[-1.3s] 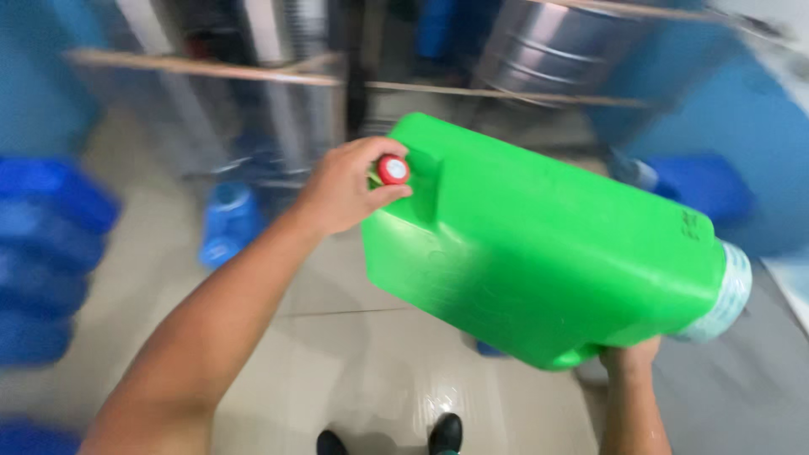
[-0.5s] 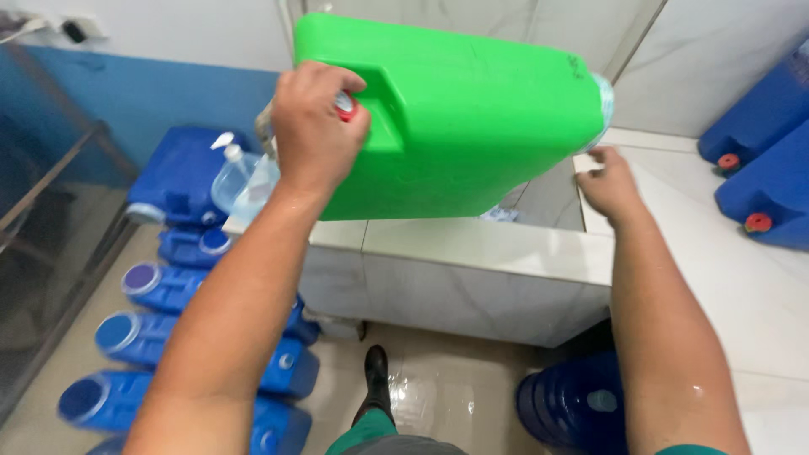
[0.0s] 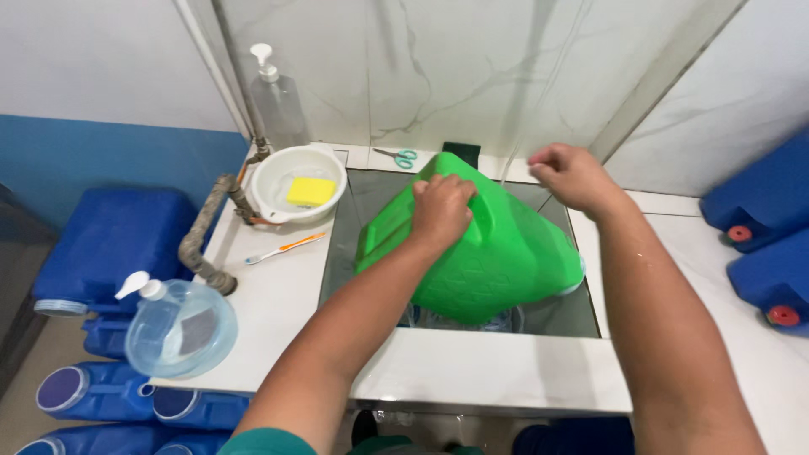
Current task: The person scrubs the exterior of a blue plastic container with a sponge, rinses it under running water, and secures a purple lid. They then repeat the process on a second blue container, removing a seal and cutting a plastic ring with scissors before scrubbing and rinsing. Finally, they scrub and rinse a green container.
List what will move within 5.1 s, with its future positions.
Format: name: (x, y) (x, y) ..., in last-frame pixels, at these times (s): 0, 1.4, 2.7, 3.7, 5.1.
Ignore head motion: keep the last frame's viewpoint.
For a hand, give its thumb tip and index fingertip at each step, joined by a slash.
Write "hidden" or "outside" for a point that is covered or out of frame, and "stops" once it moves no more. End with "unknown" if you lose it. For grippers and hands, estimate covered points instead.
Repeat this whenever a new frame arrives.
green plastic water container: (470, 243) (394, 250) (417, 253) (413, 251) (458, 217)
yellow and green sponge: (311, 191) (300, 176) (452, 217) (297, 186) (297, 186)
left hand: (462, 207)/(471, 196) (445, 249)/(443, 230) (444, 257)/(435, 216) (464, 225)/(463, 218) (436, 175)/(434, 171)
right hand: (539, 167)/(539, 163) (318, 194)/(318, 173) (471, 230)/(468, 214) (483, 160)/(482, 157) (559, 135)/(552, 156)

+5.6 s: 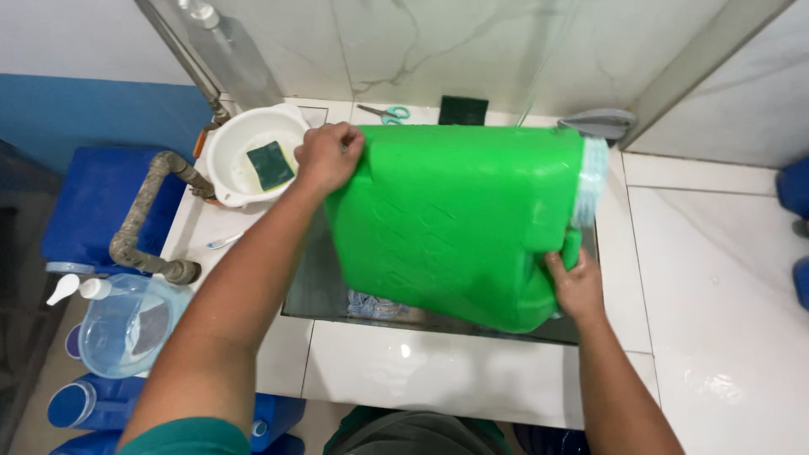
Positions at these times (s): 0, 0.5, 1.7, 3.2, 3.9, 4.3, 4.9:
green plastic water container: (455, 221) (497, 251) (467, 241) (424, 229) (397, 234) (387, 230) (439, 226)
yellow and green sponge: (271, 166) (271, 166) (271, 166) (271, 166) (283, 148) (329, 109) (499, 116)
left hand: (363, 145)/(359, 134) (524, 193)/(527, 159) (433, 213)/(427, 206) (432, 194)/(420, 186) (416, 244)/(408, 228) (443, 238)/(423, 214) (461, 251)/(433, 192)
right hand: (542, 256)/(546, 251) (511, 232)/(535, 226) (449, 222)/(480, 216) (475, 144)/(481, 146) (271, 164)/(295, 130) (319, 119)/(340, 104) (485, 121)/(515, 112)

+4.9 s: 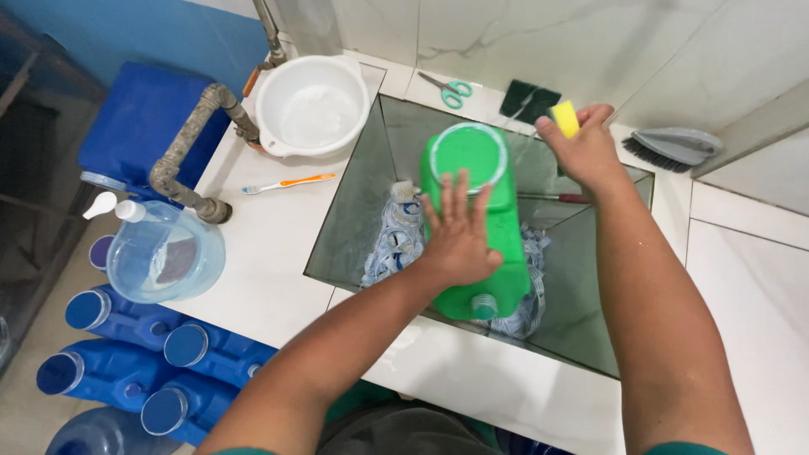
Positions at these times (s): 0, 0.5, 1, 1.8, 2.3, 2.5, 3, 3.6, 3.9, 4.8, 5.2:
green plastic water container: (474, 227) (476, 225) (484, 232) (484, 220) (469, 218) (480, 218) (488, 240) (483, 241) (466, 233) (495, 235) (495, 223)
yellow and green sponge: (565, 120) (536, 139) (552, 165) (537, 163) (511, 185) (527, 187) (523, 136) (491, 148) (535, 171) (570, 116) (573, 128)
left hand: (491, 259)/(474, 191) (467, 226)/(464, 194) (505, 218)/(490, 198) (501, 204)/(481, 162) (486, 197)/(460, 159) (503, 246)/(504, 206) (511, 172)/(477, 142) (378, 169)/(398, 180) (342, 172)/(368, 177) (543, 207)/(523, 163) (537, 190)/(536, 152)
right hand: (548, 123)/(583, 119) (532, 156)/(551, 122) (548, 180)/(550, 162) (530, 175)/(541, 158) (514, 207)/(514, 195) (518, 211)/(518, 203) (537, 155)/(543, 131) (507, 181)/(506, 153) (525, 198)/(531, 169) (561, 130)/(581, 114) (559, 130)/(570, 121)

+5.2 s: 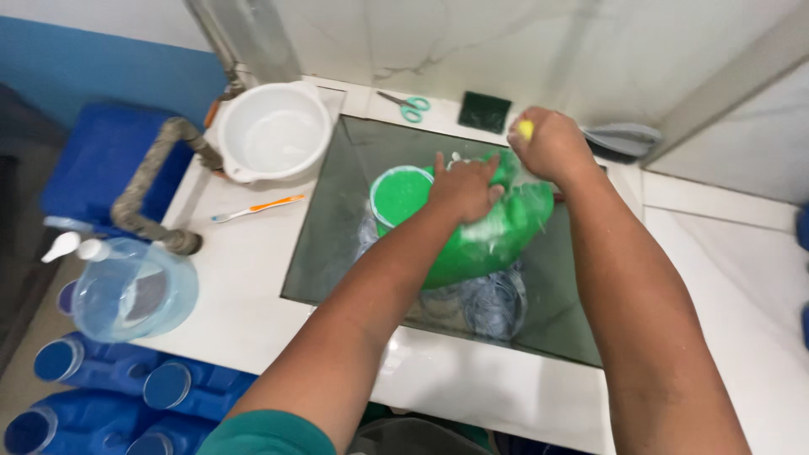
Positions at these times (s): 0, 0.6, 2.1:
green plastic water container: (465, 225) (413, 242) (445, 230)
yellow and green sponge: (525, 129) (281, 143) (281, 143)
left hand: (500, 190)/(496, 154) (450, 239)/(435, 193) (465, 188)/(459, 165)
right hand: (511, 132)/(521, 122) (324, 131)/(323, 104) (490, 170)/(500, 161)

